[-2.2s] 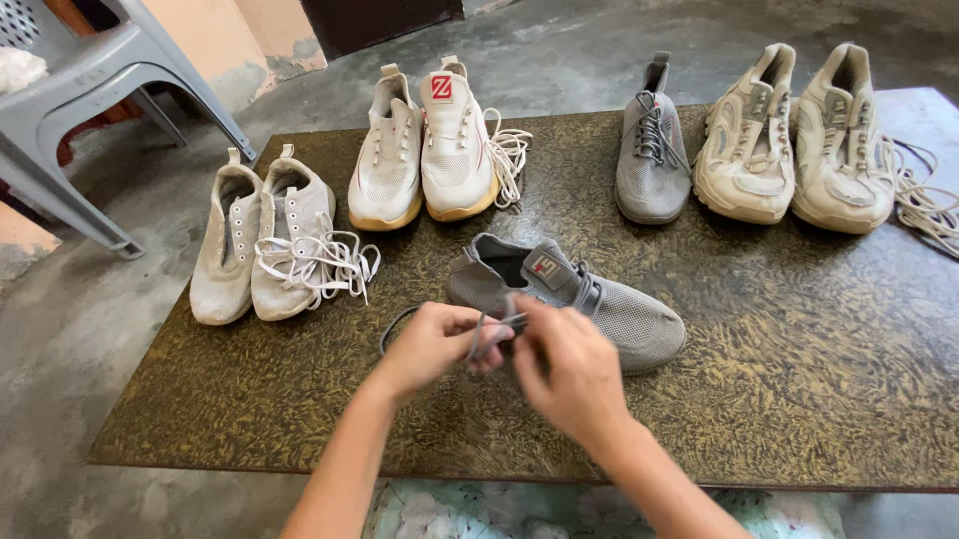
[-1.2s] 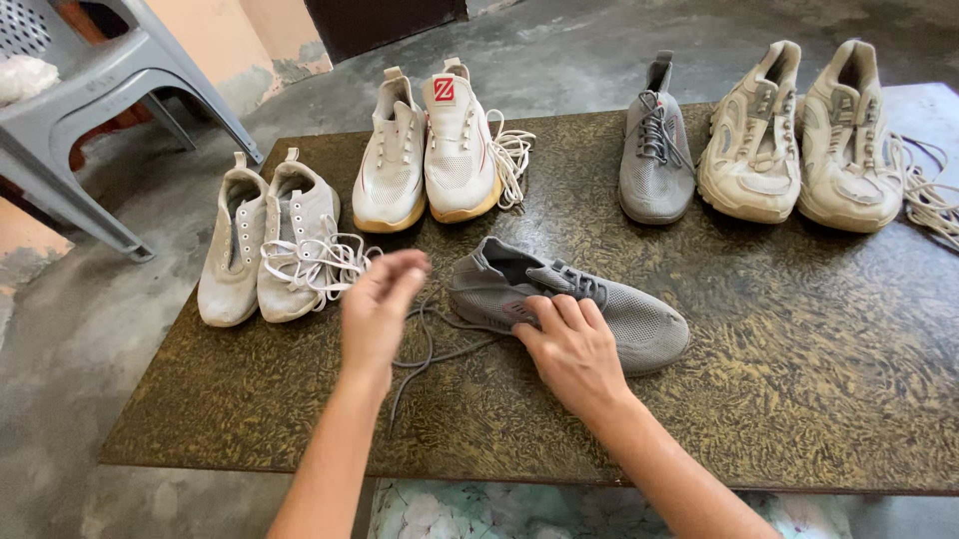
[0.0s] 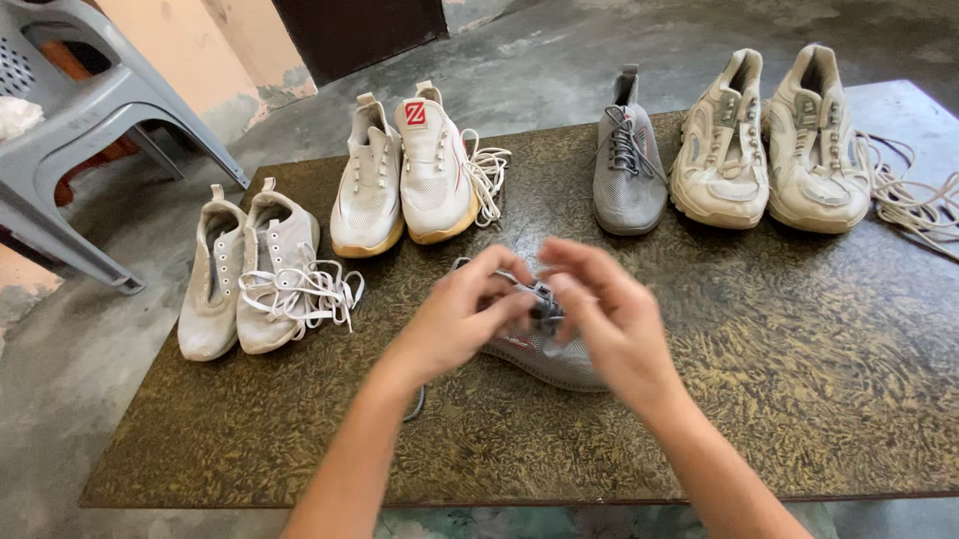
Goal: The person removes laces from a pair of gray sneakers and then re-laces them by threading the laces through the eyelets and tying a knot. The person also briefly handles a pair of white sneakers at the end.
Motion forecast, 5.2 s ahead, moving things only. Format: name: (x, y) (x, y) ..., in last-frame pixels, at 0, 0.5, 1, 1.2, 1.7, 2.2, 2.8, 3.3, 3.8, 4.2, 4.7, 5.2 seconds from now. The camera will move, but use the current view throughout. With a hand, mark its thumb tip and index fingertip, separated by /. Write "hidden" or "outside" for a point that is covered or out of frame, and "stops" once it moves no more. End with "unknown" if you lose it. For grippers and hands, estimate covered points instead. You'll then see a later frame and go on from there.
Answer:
gray shoelace: (539, 302) (555, 305) (571, 308) (571, 308) (567, 311) (556, 311) (555, 312) (557, 313) (538, 325) (536, 329) (568, 314) (532, 246)
left hand: (531, 302)/(524, 287) (529, 279)/(530, 270) (527, 297)/(517, 286) (529, 274)/(513, 283) (532, 254)/(527, 273) (527, 295)/(540, 255) (523, 306)/(540, 261) (521, 307)/(539, 266) (524, 306)/(544, 265) (525, 308)/(545, 264) (538, 272)/(522, 248) (503, 162)/(519, 165)
right hand: (563, 290)/(552, 254) (575, 302)/(575, 269) (591, 295)/(590, 276) (592, 290)/(591, 274) (577, 280)/(582, 269) (570, 297)/(577, 289) (568, 294)/(577, 291) (562, 287)/(567, 278) (548, 273)/(555, 268) (551, 279)/(566, 275) (541, 232)/(546, 227) (544, 239)/(529, 214)

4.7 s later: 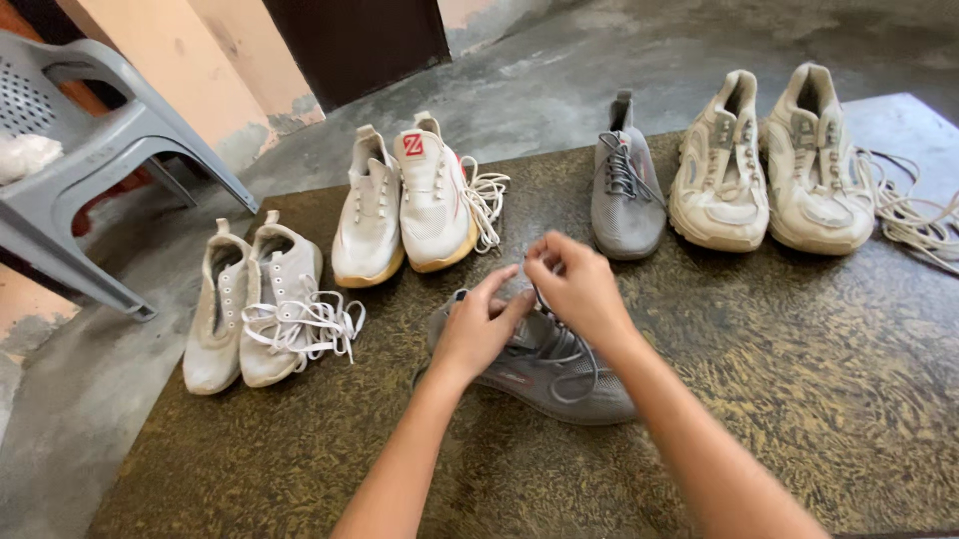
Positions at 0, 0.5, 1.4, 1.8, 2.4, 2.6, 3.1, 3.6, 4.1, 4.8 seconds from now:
gray shoelace: (557, 341) (518, 278) (521, 201) (532, 283) (542, 322) (544, 321) (536, 325) (545, 325) (535, 317) (531, 321)
left hand: (528, 300)/(513, 276) (487, 201)/(503, 201) (415, 204)/(450, 199) (477, 250)/(490, 240) (541, 341)/(530, 328) (542, 343)/(525, 334) (510, 304)/(500, 295) (514, 307)/(516, 295) (508, 295)/(508, 283) (478, 250)/(500, 242)
right hand: (529, 263)/(534, 257) (532, 269)/(517, 245) (566, 197)/(564, 184) (552, 248)/(546, 215) (567, 327)/(557, 310) (566, 325)/(558, 308) (551, 322)/(553, 309) (569, 307)/(561, 304) (531, 298)/(537, 298) (523, 248)/(509, 222)

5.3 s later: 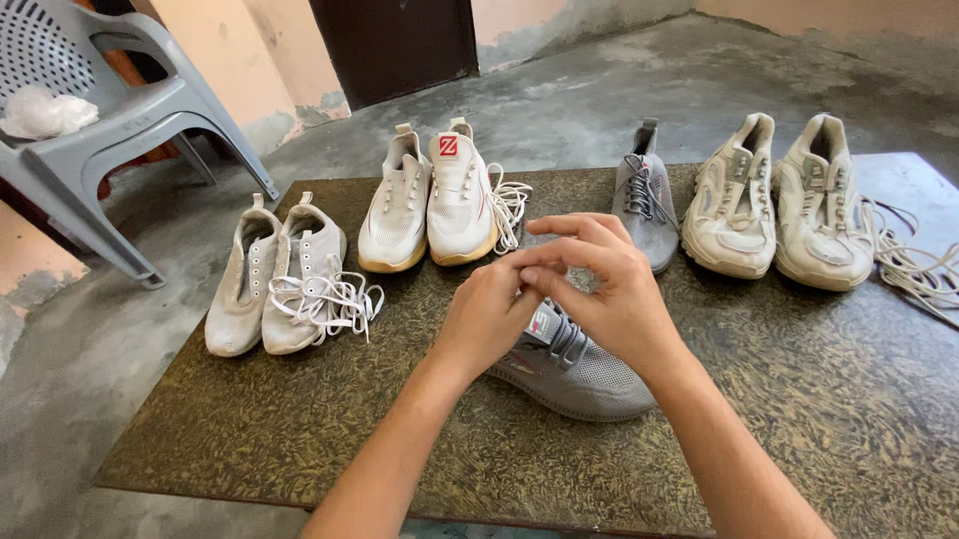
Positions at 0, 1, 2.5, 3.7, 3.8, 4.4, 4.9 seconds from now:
gray mesh sneaker: (569, 365) (549, 356) (554, 351) (548, 358) (545, 357) (571, 353) (545, 353)
gray shoelace: (566, 337) (562, 327) (550, 311) (535, 347) (529, 347) (560, 329) (437, 355)
left hand: (539, 284)/(550, 259) (532, 328)/(538, 330) (519, 325)/(530, 329) (506, 350)/(509, 327) (500, 343)/(501, 333) (467, 347)/(474, 309) (485, 330)/(492, 330)
right hand: (530, 278)/(524, 256) (552, 361)/(549, 347) (511, 359)/(512, 347) (557, 321)/(550, 298) (554, 326)/(545, 306) (465, 353)/(457, 332) (543, 328)/(523, 299)

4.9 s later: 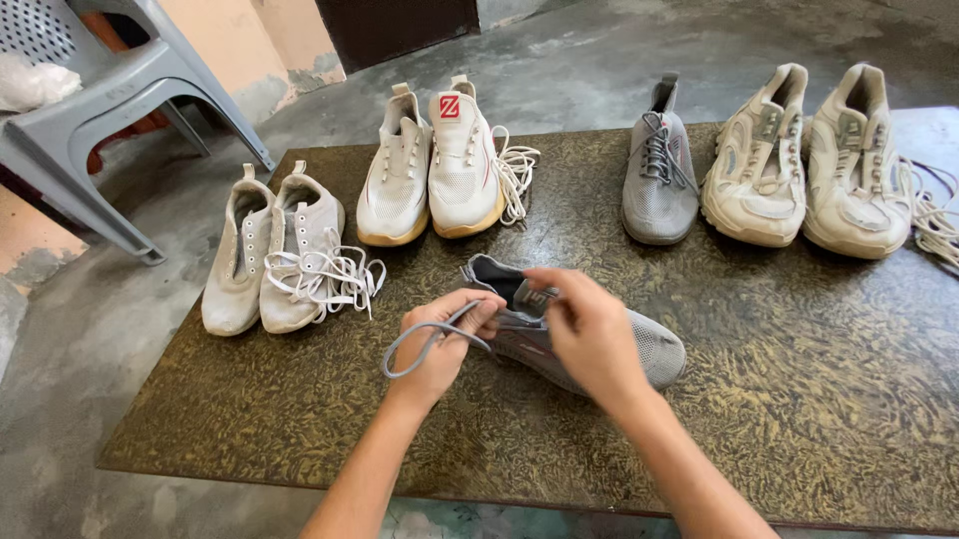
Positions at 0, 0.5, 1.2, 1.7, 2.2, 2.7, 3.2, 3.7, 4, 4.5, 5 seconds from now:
gray mesh sneaker: (557, 329) (566, 323) (576, 337) (576, 337) (576, 337) (576, 337) (569, 330) (571, 323) (573, 324) (572, 325) (558, 339)
gray shoelace: (442, 332) (464, 301) (502, 299) (567, 254) (542, 283) (542, 295) (570, 307) (567, 305) (566, 306) (566, 307) (536, 294)
left hand: (492, 305)/(499, 305) (382, 238)/(357, 207) (512, 304)/(507, 320) (479, 256)/(492, 286) (551, 297)/(556, 302) (554, 303)/(559, 267) (548, 270)/(542, 262) (552, 278)/(552, 284) (548, 280)/(555, 281) (535, 265)/(555, 282) (526, 270)/(534, 259)
right hand: (554, 303)/(533, 272) (524, 339)/(527, 321) (523, 317)/(522, 294) (649, 252)/(636, 258) (559, 291)/(552, 264) (559, 326)/(550, 286) (590, 288)/(591, 274) (578, 293)/(584, 285) (575, 297)/(581, 290) (568, 292)/(574, 286) (545, 292)/(548, 288)

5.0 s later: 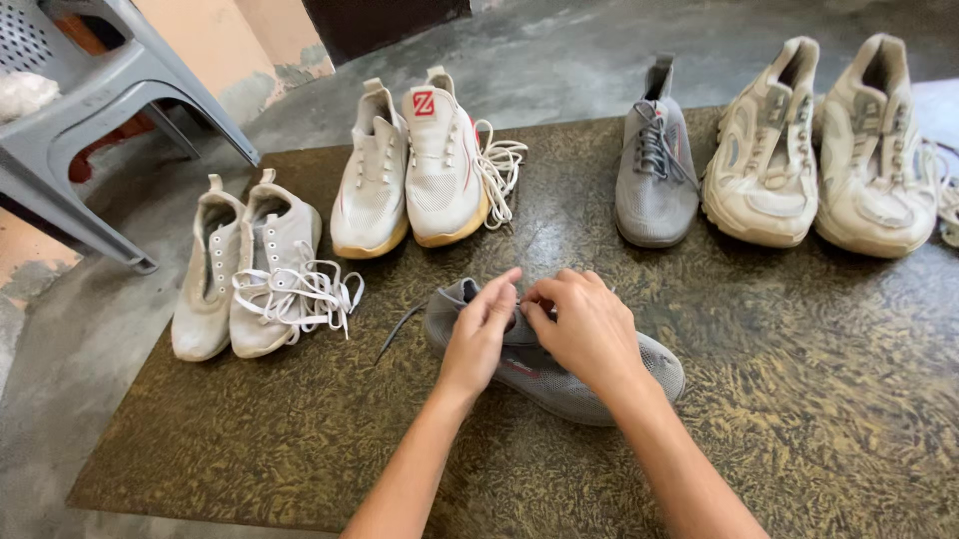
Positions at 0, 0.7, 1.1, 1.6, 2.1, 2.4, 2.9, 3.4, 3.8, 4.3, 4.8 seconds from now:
gray mesh sneaker: (542, 362) (550, 363) (550, 363) (550, 363) (548, 356) (560, 375) (557, 376) (550, 384) stops
gray shoelace: (521, 310) (527, 295) (523, 267) (549, 296) (544, 309) (556, 330) (550, 316) (543, 312) (545, 322) (554, 329) (551, 332)
left hand: (508, 285)/(521, 270) (518, 245)/(523, 250) (457, 165)/(488, 147) (499, 266)/(508, 255) (527, 310)/(518, 276) (557, 295)/(556, 267) (476, 237)/(493, 238) (527, 295)/(522, 291) (513, 248)/(528, 261) (515, 250)/(498, 261) (520, 282)/(507, 284)
right hand: (530, 308)/(534, 303) (540, 240)/(523, 196) (521, 256)/(525, 269) (566, 221)/(564, 206) (562, 284)/(574, 272) (586, 288)/(584, 322) (582, 287)/(572, 295) (531, 334)/(548, 292) (551, 301)/(554, 305) (585, 274)/(576, 296) (550, 300)/(575, 300)

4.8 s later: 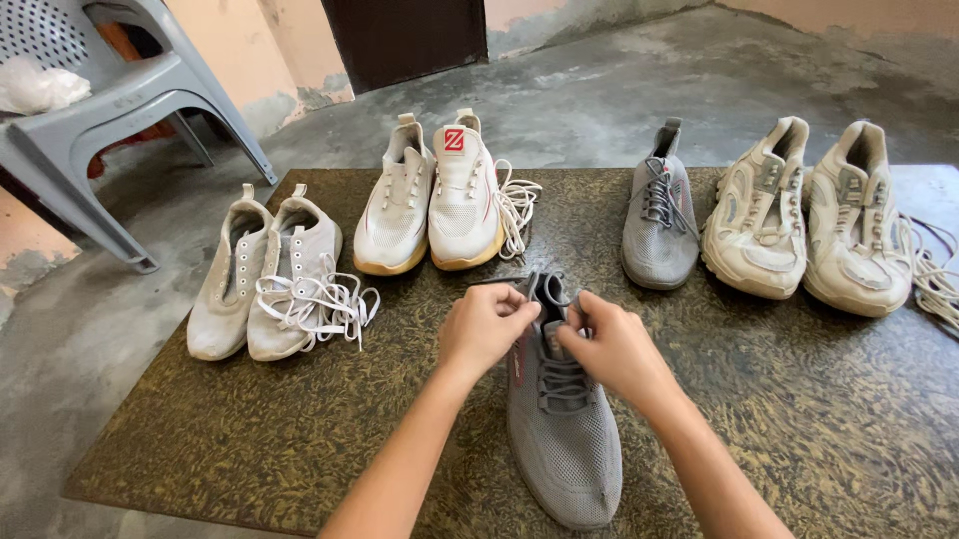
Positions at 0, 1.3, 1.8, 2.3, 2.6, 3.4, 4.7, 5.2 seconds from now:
gray shoelace: (562, 359) (556, 352) (557, 343) (559, 338) (550, 329) (556, 336) (563, 351) (564, 354)
left hand: (536, 311)/(522, 311) (556, 288)/(558, 290) (555, 282)/(551, 306) (547, 281)/(532, 282) (541, 302)/(531, 322) (546, 311)/(533, 347) (476, 343)/(469, 328) (535, 358)/(526, 353)
right hand: (563, 330)/(585, 332) (567, 304)/(555, 311) (577, 317)/(553, 311) (575, 321)/(572, 306) (570, 342)/(561, 314) (556, 358)/(556, 319) (690, 309)/(700, 307) (592, 360)/(602, 347)

